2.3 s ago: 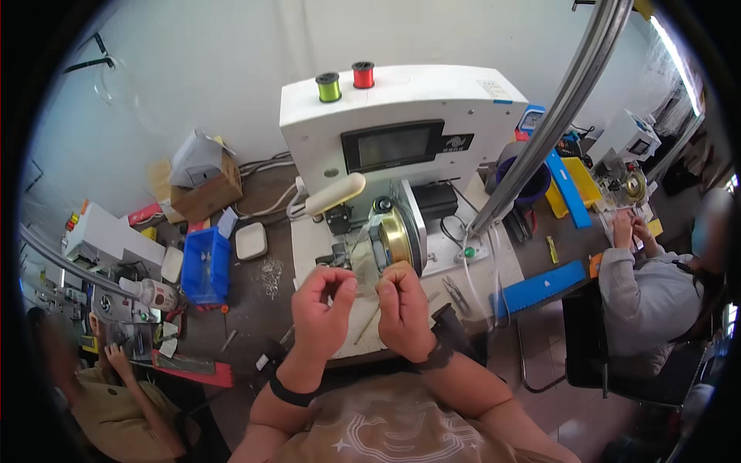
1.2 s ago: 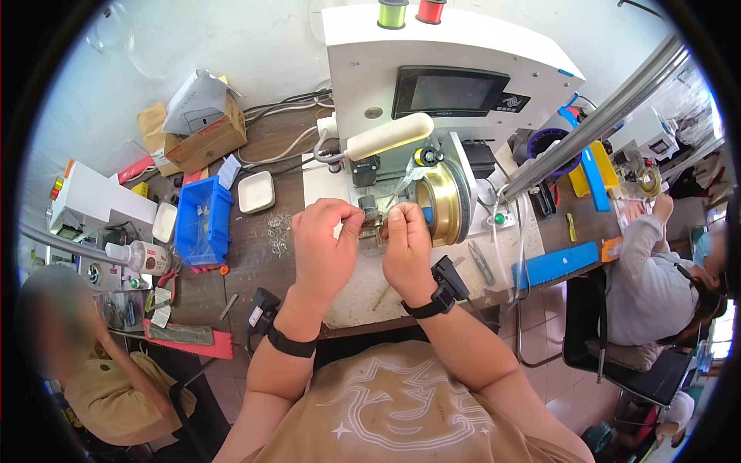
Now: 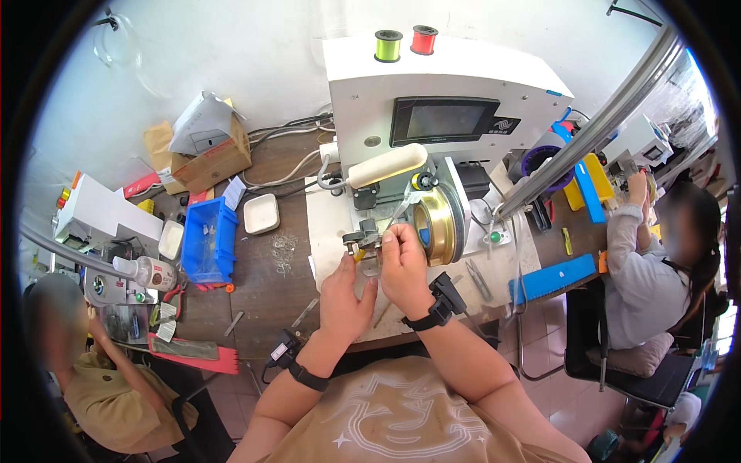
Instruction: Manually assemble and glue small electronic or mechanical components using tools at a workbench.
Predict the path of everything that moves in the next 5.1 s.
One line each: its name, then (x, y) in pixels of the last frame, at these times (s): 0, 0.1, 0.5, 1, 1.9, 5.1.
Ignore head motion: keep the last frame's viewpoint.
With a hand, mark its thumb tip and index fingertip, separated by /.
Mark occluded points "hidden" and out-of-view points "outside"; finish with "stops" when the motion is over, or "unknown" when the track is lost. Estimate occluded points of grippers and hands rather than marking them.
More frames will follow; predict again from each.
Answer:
thin clear fishing line: (386, 235) (389, 233) (394, 269) (501, 269) (525, 224) hidden
left hand: (372, 281)/(357, 258) (368, 281)/(348, 253) (363, 286)/(344, 258) (356, 280)/(340, 254) (365, 339)/(371, 324) (383, 327)/(379, 310)
right hand: (387, 234)/(384, 238) (389, 234)/(384, 237) (397, 272)/(389, 270) (498, 271)/(499, 274) (527, 225)/(523, 228) unknown

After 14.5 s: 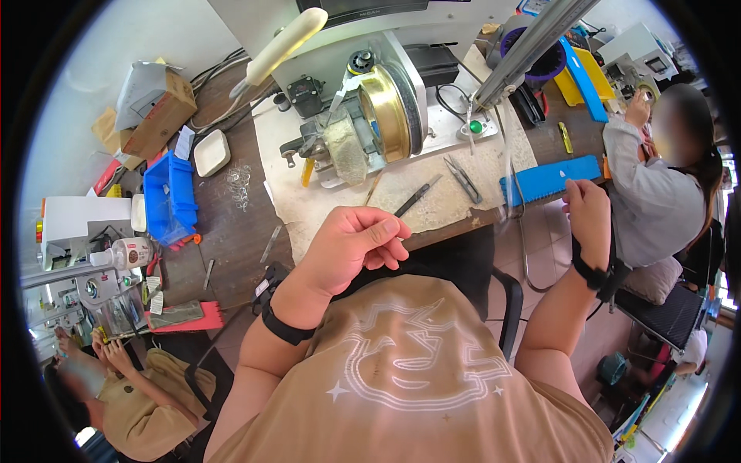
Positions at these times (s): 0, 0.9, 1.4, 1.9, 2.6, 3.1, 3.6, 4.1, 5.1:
thin clear fishing line: (486, 205) (417, 141) (374, 136) (376, 132) (469, 133) (484, 131) (497, 208) (567, 126) hidden
left hand: (394, 224)/(405, 236) (357, 171)/(369, 179) (374, 143)/(371, 126) (371, 138)/(375, 126) (350, 196)/(353, 196) (369, 232)/(373, 228) (491, 218)/(489, 200) (372, 229)/(373, 232) (434, 267)/(434, 263)
right hand: (570, 180)/(567, 192) (465, 108)/(459, 115) (401, 109)/(393, 110) (402, 117)/(394, 118) (570, 88)/(569, 95) (578, 60)/(577, 68) (514, 203)/(511, 197) (573, 131)/(570, 132) (529, 22)/(530, 25)

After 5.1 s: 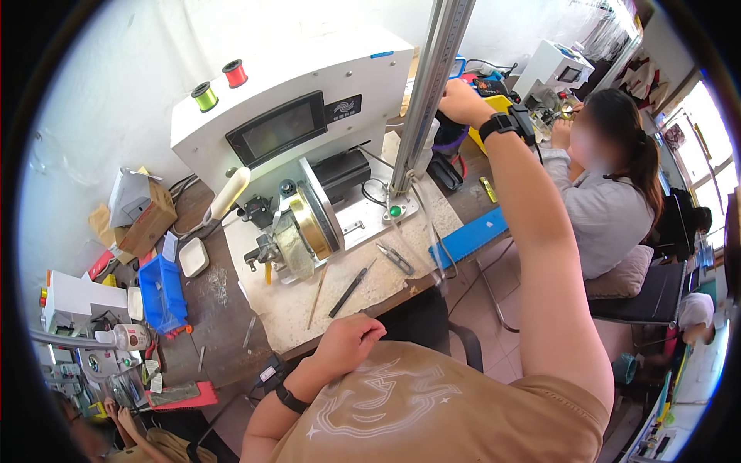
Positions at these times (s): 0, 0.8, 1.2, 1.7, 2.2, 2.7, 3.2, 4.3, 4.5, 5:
thin clear fishing line: hidden (429, 218) (358, 282) (345, 298) (359, 296) (360, 295) (358, 293) (289, 287) (281, 259) (279, 252)
left hand: (381, 333)/(381, 330) (348, 329)/(346, 312) (308, 296)/(305, 280) (319, 254)/(304, 228) (248, 265)/(247, 274) (238, 263)/(237, 273) (246, 263)/(246, 271) (253, 246)/(255, 251) (269, 257)/(267, 258) (280, 267)/(276, 264)
right hand: (427, 97)/(431, 97) (428, 219)/(430, 218) (361, 284)/(362, 281) (349, 302)/(349, 298) (363, 301)/(364, 298) (363, 299)/(364, 296) (361, 298)/(363, 294) (294, 293)/(293, 290) (288, 259)/(283, 264) (283, 246)/(279, 250)

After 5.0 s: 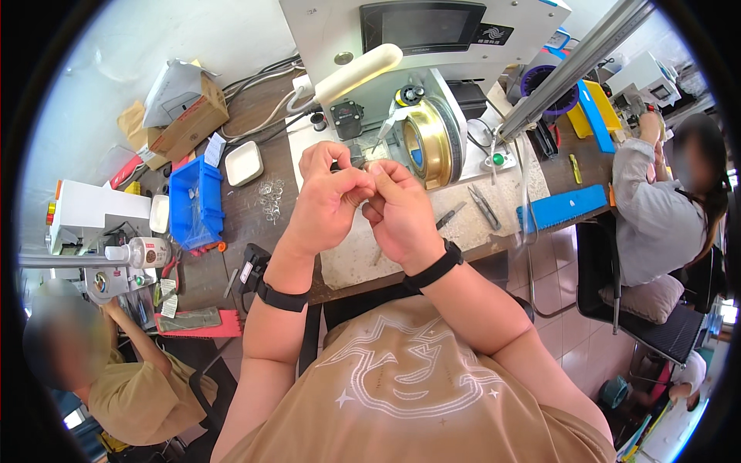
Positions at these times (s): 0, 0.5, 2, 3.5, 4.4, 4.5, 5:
thin clear fishing line: (370, 171) (375, 190) (368, 150) (372, 176) stops
left hand: (369, 188)/(365, 184) (363, 194)/(357, 192) (357, 147)/(350, 144) (368, 202)/(372, 197) (371, 195)/(367, 191) stops
right hand: (377, 165)/(370, 168) (383, 184)/(380, 191) (375, 155)/(371, 152) (380, 172)/(374, 174) (384, 164)/(375, 165) (386, 163)/(375, 165) (384, 169)/(373, 169)

